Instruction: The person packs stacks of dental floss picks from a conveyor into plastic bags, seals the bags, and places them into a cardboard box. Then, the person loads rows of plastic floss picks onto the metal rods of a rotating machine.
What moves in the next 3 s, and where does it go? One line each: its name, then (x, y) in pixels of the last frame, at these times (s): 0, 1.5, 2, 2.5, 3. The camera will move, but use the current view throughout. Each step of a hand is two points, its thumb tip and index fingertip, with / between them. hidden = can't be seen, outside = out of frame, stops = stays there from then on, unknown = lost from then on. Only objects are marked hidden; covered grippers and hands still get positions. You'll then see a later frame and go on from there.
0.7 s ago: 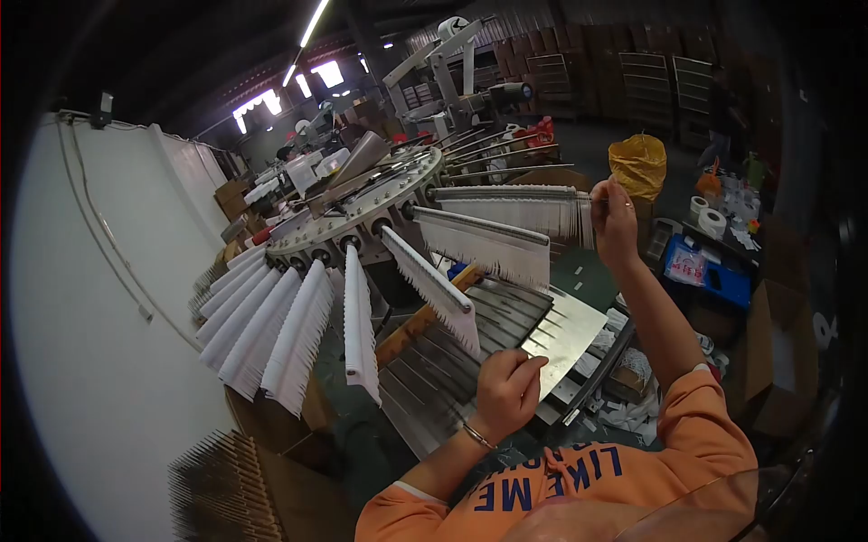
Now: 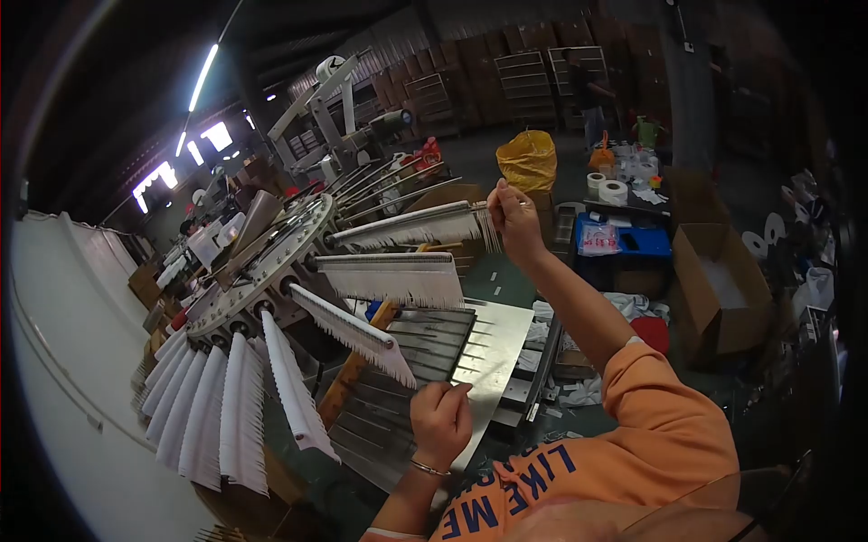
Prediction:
thin metal rod: (418, 217) (536, 289) (517, 229) (539, 260) (437, 340)
small bunch of white floss picks: (488, 228) hidden (527, 241) (478, 307) (426, 374)
left hand: (458, 397)/(464, 390) (521, 280)/(517, 270) (525, 247)/(519, 245) (505, 286)/(504, 274) (418, 378)/(412, 377)
right hand: (500, 184)/(492, 212) (567, 322)/(562, 303) (568, 251)/(564, 243) (572, 251)/(567, 249) (451, 317)/(450, 312)

